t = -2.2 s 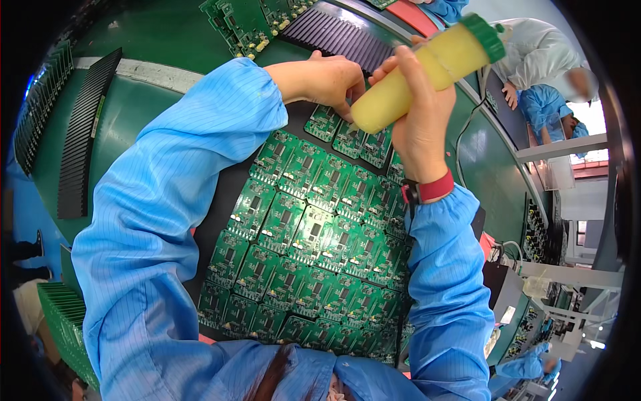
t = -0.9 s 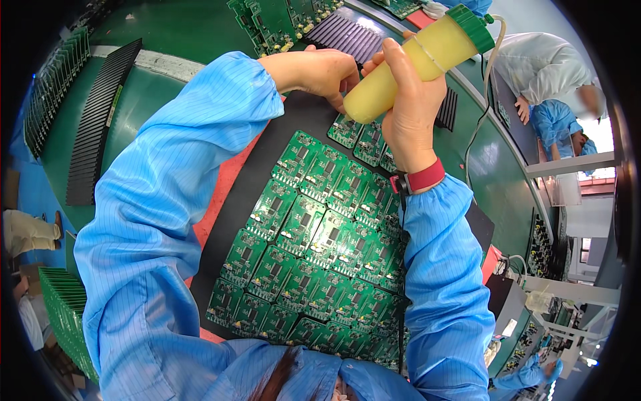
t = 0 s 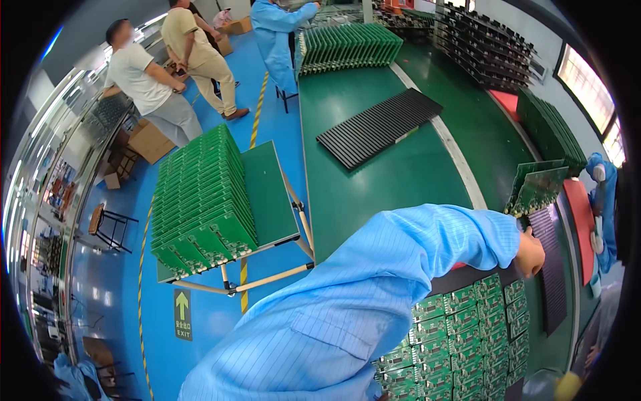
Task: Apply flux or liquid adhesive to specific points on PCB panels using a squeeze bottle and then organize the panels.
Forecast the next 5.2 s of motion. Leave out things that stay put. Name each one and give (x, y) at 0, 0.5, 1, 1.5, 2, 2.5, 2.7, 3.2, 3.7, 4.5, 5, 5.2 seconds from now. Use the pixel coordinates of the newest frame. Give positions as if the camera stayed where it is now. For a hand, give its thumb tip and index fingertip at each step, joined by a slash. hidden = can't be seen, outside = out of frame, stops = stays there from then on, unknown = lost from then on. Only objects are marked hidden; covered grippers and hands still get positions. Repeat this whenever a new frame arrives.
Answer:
left hand: (522, 278)/(525, 274) outside outside outside outside outside outside outside outside outside outside outside

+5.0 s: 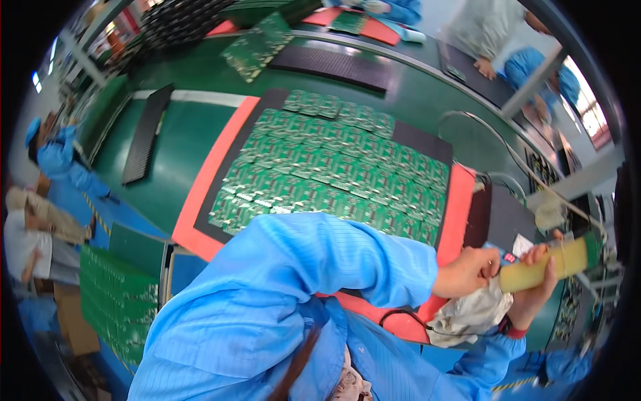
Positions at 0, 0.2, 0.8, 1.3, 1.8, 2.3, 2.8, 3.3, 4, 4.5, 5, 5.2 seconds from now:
yellow glue dispenser bottle with green cap: (551, 264) (554, 251) (596, 214) (587, 201) (569, 208) stops
white cloth rag: (471, 313) (471, 305) (476, 316) (465, 299) stops
left hand: (481, 284)/(489, 275) (485, 278)/(488, 270) (440, 320)/(454, 318) (409, 316)/(433, 312) (297, 220)/(316, 200) (218, 177)/(222, 161) (289, 261)/(297, 255) (284, 267)/(292, 262) (221, 218)/(220, 202) (215, 213)/(218, 198) unknown
right hand: (550, 260)/(554, 232) (557, 247)/(558, 221) (592, 204)/(594, 195) (579, 181)/(591, 194) (568, 189)/(577, 206) (570, 231)/(575, 230) (402, 297)/(420, 274) (391, 295)/(410, 273) (407, 289)/(417, 273) (407, 289)/(415, 275) (388, 285)/(396, 273) (371, 284)/(382, 269)

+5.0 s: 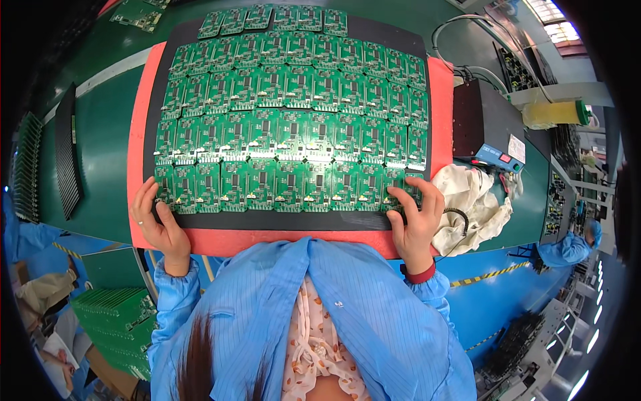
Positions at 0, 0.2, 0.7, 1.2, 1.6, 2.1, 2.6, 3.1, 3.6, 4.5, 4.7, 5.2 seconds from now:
black mat loaded with green circuit boards: (292, 112) (292, 112) (292, 112) (292, 112) (292, 112) (292, 112) (291, 113) (295, 115) (299, 105) (298, 105) (291, 106) (296, 100)
black slotted rack with yellow-green label: (66, 150) (66, 150) (66, 150) (66, 150) (66, 150) (66, 150) (66, 150) (66, 150) (66, 150) (75, 134) (74, 126) (57, 137)
right hand: (387, 208)/(392, 190) (370, 213)/(376, 191) (315, 220)/(326, 190) (275, 225)/(279, 189) (249, 226)/(242, 186) (250, 218)/(242, 171) (445, 158)/(442, 143) (440, 138)/(428, 129) (439, 130)/(428, 119) (437, 137)/(429, 124) (437, 139)/(430, 126) (436, 137)/(418, 129)

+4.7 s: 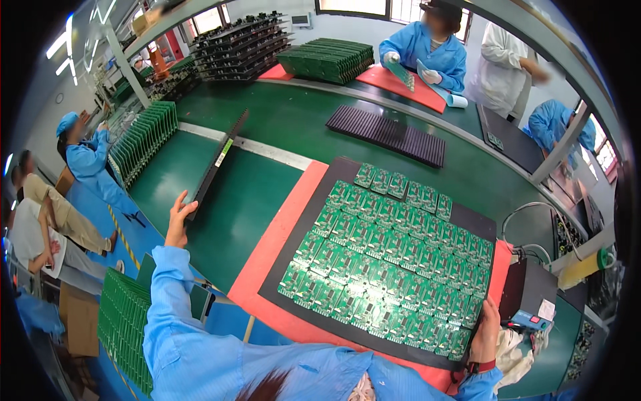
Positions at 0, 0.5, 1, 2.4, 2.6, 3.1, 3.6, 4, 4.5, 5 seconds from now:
black mat loaded with green circuit boards: (386, 256) (391, 253) (389, 253) (396, 264) (394, 262) (389, 258) (388, 260) (392, 267) (416, 282) (441, 279)
black slotted rack with yellow-green label: (218, 165) (214, 169) (131, 213) (261, 162) stops
left hand: (196, 207)/(192, 193) (195, 212)/(206, 206) (142, 244)/(148, 238) (219, 197)/(222, 187) (275, 232)/(282, 224) (296, 226)/(305, 231) (291, 221)/(298, 227) (279, 215)/(287, 225) (263, 215)/(275, 227) (247, 216)/(261, 227)
right hand: (485, 306)/(483, 296) (485, 305)/(474, 298) (486, 302)/(474, 295) (490, 307)/(486, 296) (491, 304)/(486, 293) (487, 301)/(483, 291) (486, 303)/(484, 286) (483, 303)/(481, 286) (482, 297)/(478, 279) (479, 300)/(474, 283)

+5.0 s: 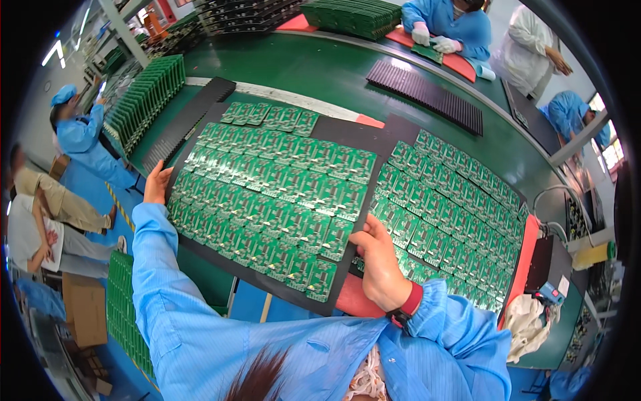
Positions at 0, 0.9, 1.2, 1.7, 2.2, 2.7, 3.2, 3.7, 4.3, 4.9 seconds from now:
black mat loaded with green circuit boards: (270, 195) (292, 196) (288, 199) (267, 194) (300, 204) stops
left hand: (160, 162)/(174, 170) (163, 154)/(174, 163) (169, 155)/(171, 161) (171, 162)/(161, 160) (240, 119)/(240, 106) (253, 117)/(250, 108) (244, 193)/(256, 187) (271, 197)/(301, 179) (289, 190)/(313, 170) (387, 232)/(386, 208)
right hand: (355, 237)/(355, 214) (342, 236)/(335, 227) (344, 236)/(336, 225) (421, 353)/(412, 370) (474, 327)/(475, 330) (478, 296)/(477, 293) (488, 311)/(487, 305) (506, 336)/(504, 327) (513, 369)/(512, 362) (524, 290)/(523, 283)

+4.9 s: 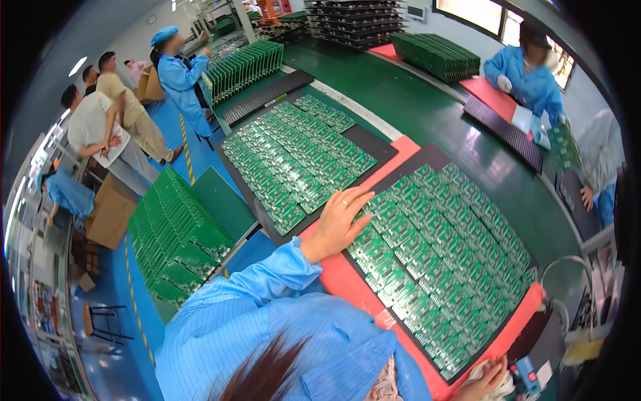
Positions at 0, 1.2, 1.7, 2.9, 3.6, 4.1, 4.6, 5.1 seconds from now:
right hand: (501, 364)/(503, 356) (507, 352)/(502, 354) (494, 357)/(495, 352) (495, 360)/(494, 357) (492, 365)/(489, 361) (494, 364)/(492, 360) (491, 365)/(490, 364) (490, 359)/(489, 356)

